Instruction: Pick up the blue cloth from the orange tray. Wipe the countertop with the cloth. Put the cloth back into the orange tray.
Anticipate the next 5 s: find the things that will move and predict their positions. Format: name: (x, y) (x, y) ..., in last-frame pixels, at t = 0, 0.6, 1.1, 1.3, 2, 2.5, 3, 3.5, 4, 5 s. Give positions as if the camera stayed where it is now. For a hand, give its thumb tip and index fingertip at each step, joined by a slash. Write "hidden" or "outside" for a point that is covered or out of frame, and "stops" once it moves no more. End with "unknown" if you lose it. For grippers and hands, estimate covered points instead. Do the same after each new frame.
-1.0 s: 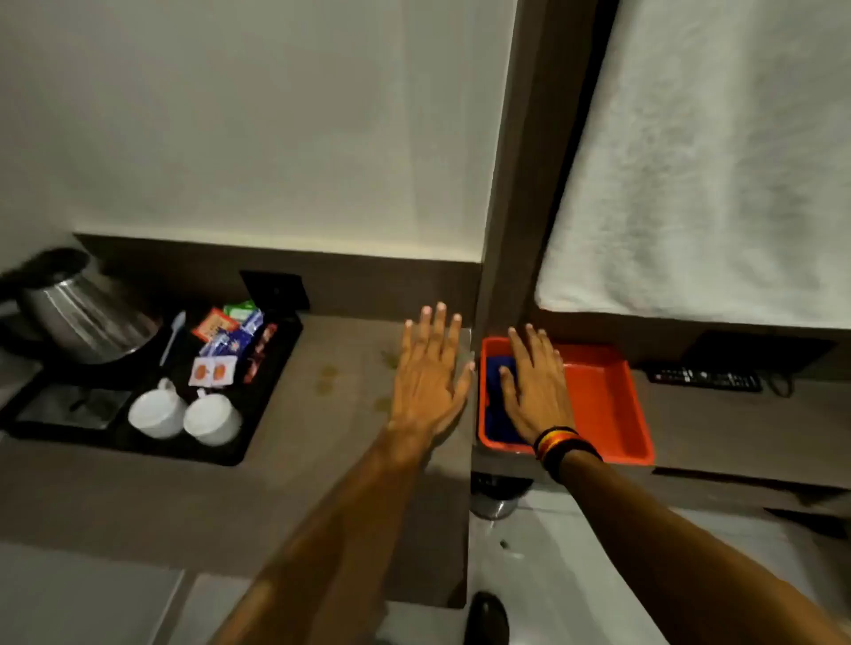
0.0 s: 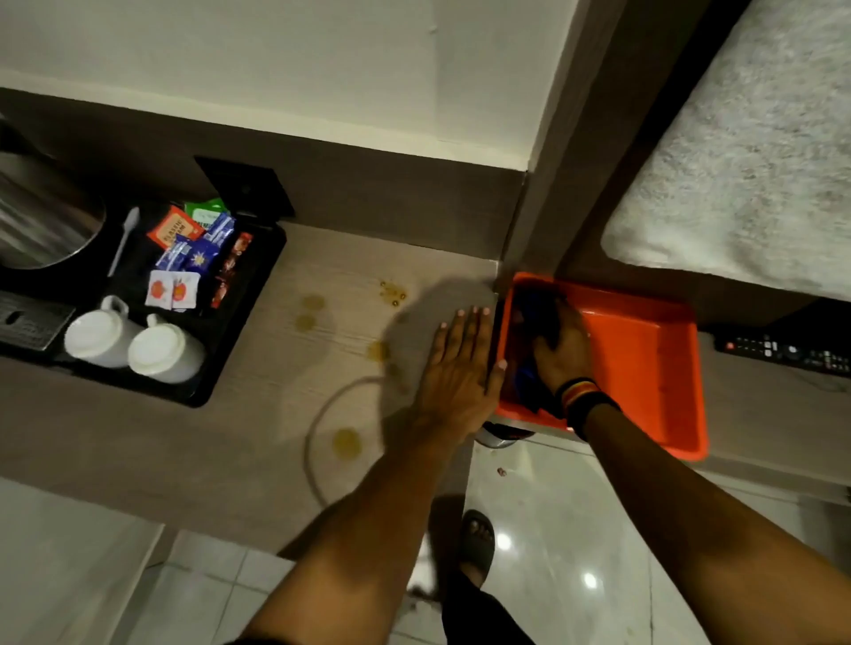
blue cloth: (535, 351) (403, 458) (385, 396) (400, 458) (429, 406) (373, 383) (319, 405) (300, 468) (307, 427) (537, 351)
left hand: (499, 359)/(483, 312) (269, 435)/(246, 389) (265, 433)/(243, 388) (266, 435)/(242, 386) (267, 434)/(246, 387) (268, 431)/(248, 385) (268, 431)/(241, 388) (179, 448)/(125, 431) (182, 447)/(129, 428) (461, 348)/(437, 299)
right hand: (542, 338)/(554, 302) (369, 442)/(404, 394) (351, 377)/(356, 336) (375, 441)/(370, 395) (408, 384)/(417, 342) (355, 363)/(349, 325) (297, 388)/(281, 357) (264, 470)/(243, 436) (274, 415)/(263, 379) (545, 342)/(540, 301)

